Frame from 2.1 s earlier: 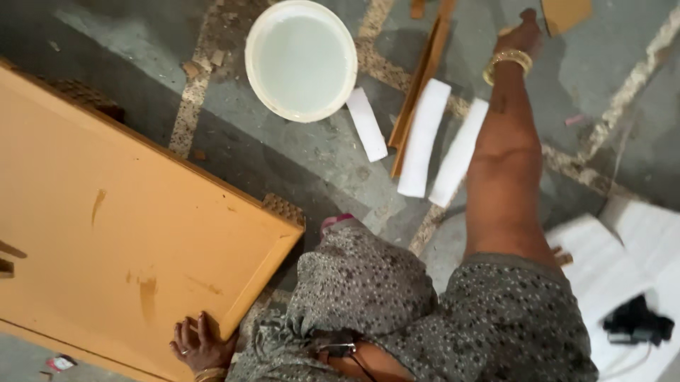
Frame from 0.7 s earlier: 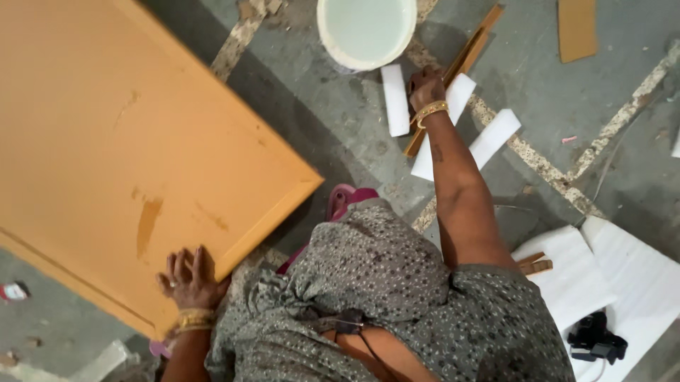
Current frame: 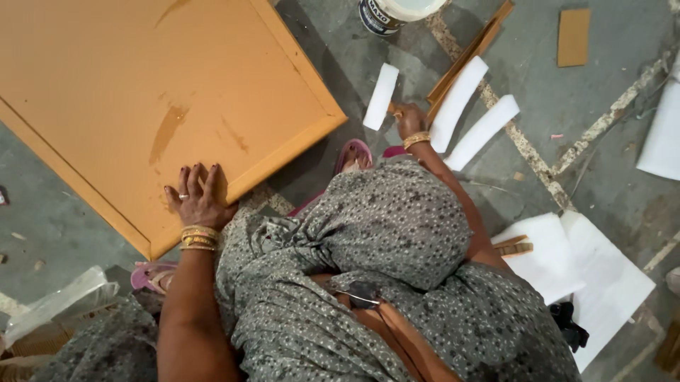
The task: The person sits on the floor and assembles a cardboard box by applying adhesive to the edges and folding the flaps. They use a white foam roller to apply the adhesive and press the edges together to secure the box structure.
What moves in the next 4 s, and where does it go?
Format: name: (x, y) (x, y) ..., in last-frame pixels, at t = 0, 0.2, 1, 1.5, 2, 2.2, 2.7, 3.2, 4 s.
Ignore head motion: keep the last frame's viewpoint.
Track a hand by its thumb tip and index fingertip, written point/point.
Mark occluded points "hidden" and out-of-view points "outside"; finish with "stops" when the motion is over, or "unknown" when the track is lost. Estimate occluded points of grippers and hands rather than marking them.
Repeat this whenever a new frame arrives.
small folded brown paper piece: (395, 109) (412, 105) (419, 107) (407, 95) (355, 107) (345, 113) (326, 120) (319, 116) hidden
left hand: (237, 206)/(216, 167) (241, 202)/(217, 164) (294, 146)/(287, 131) (348, 131)/(347, 124) (350, 112)/(355, 102) (335, 114)/(340, 107) (316, 119)/(318, 114) (308, 118)/(309, 109) (384, 166)/(385, 168)
right hand: (399, 109)/(394, 105) (414, 105)/(413, 98) (430, 107)/(427, 102) (417, 102)/(419, 91) (365, 116)/(364, 111) (388, 98)/(389, 87) (386, 92)/(400, 81) (389, 90)/(398, 76) (404, 99)/(424, 91)

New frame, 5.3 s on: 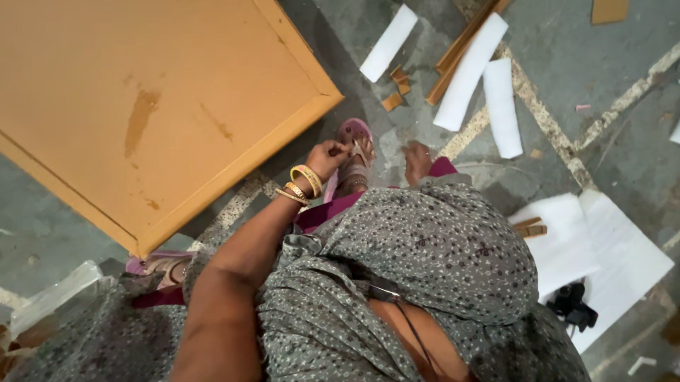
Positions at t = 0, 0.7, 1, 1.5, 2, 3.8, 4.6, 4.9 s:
small folded brown paper piece: hidden (339, 100) (346, 107) (322, 90) (292, 88) (337, 63) (326, 77) (328, 76)
short white foam strip: (389, 42) (389, 42) (389, 42) (389, 42) (389, 42) hidden outside outside
left hand: (348, 155)/(346, 152) (329, 113)/(337, 95) (335, 117)/(344, 92) (316, 96)/(316, 80) (283, 95)/(288, 78) (324, 54)/(337, 46) (311, 79)/(319, 66) (315, 79)/(321, 66)
right hand: (407, 153)/(402, 143) (344, 126)/(333, 70) (347, 137)/(338, 96) (319, 97)/(324, 85) (415, 23)/(416, 18) outside outside outside

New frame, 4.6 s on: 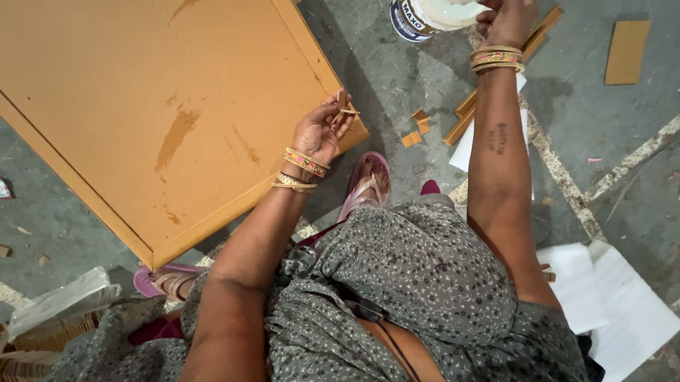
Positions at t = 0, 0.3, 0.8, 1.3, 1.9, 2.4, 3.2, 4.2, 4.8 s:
small folded brown paper piece: (346, 104) (348, 103) (350, 87) (352, 86) (354, 96) (349, 98) (349, 102) (347, 104) (342, 100)
short white foam strip: (462, 8) (454, 10) (441, 55) (423, 73) (421, 69) (421, 72) (415, 90) (387, 83) (403, 112)
left hand: (332, 105)/(341, 93) (336, 105)/(343, 93) (336, 95)/(340, 71) (344, 101)/(343, 78) (341, 103)/(345, 89) (342, 104)/(348, 90) (341, 109)/(340, 87) (336, 109)/(335, 85) (323, 105)/(334, 92)
right hand: outside outside (453, 70)/(456, 58) (438, 85)/(433, 73) (444, 80)/(431, 72) (430, 86)/(435, 67) (413, 116)/(432, 75) (388, 107)/(395, 55) (392, 131)/(409, 89)

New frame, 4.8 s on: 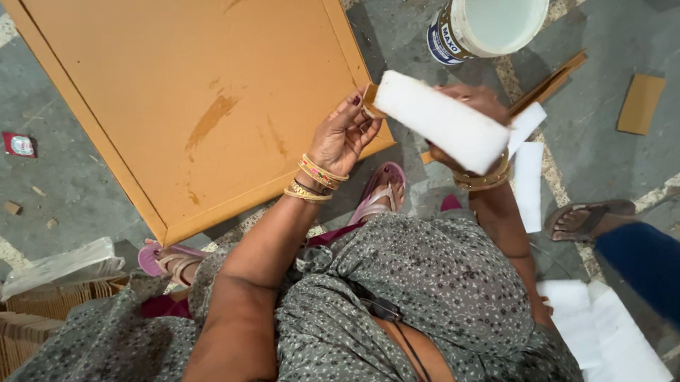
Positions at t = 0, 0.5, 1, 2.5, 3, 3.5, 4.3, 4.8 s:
small folded brown paper piece: (372, 101) (377, 107) (374, 108) (319, 111) (308, 134) (308, 143) (246, 137) (273, 159)
short white foam strip: (441, 121) (442, 104) (544, 75) (486, 70) stops
left hand: (354, 103)/(365, 93) (358, 109)/(366, 105) (357, 103)/(373, 92) (299, 112)/(306, 105) (288, 134)/(297, 129) (286, 143)/(300, 135) (237, 147)/(249, 140) (269, 165)/(272, 157)
right hand: (424, 138)/(449, 99) (442, 108)/(467, 99) (530, 94)/(550, 73) (500, 91)/(496, 90) (436, 92)/(439, 80) (326, 177)/(297, 126) (253, 161)/(245, 131) (267, 175)/(267, 153)

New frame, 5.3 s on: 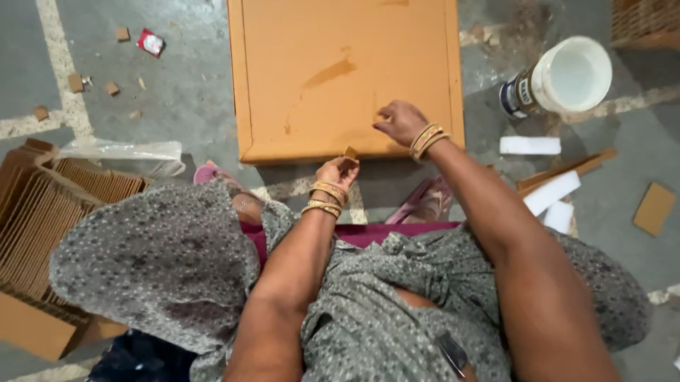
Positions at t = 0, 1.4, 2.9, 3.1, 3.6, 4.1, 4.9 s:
left hand: (344, 155)/(349, 155) (338, 155)/(343, 149) (337, 160)/(345, 157) (340, 157)/(345, 157) (337, 141)/(348, 148) (341, 143)/(351, 150) (338, 144)/(353, 142)
right hand: (376, 129)/(380, 116) (386, 160)/(384, 123) (353, 164)/(360, 134) stops

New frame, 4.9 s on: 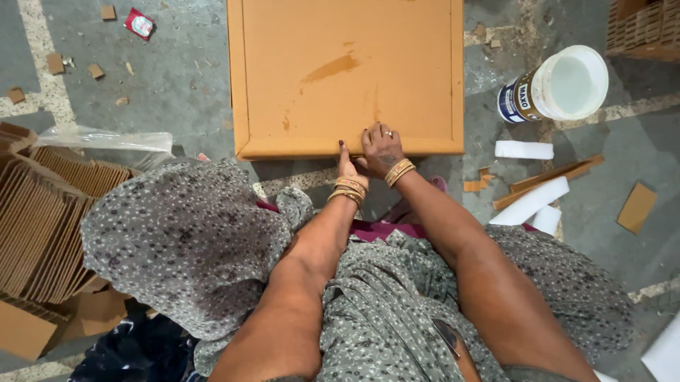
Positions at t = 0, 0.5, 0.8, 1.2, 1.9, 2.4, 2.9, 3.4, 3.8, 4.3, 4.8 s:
left hand: (340, 142)/(354, 140) (342, 141)/(353, 145) (342, 142)/(353, 147) (342, 144)/(352, 150) (340, 143)/(354, 145) (337, 141)/(351, 145) (326, 141)/(349, 144) (323, 144)/(349, 154) (328, 141)/(354, 146) (329, 139)/(357, 144) (328, 143)/(355, 140)

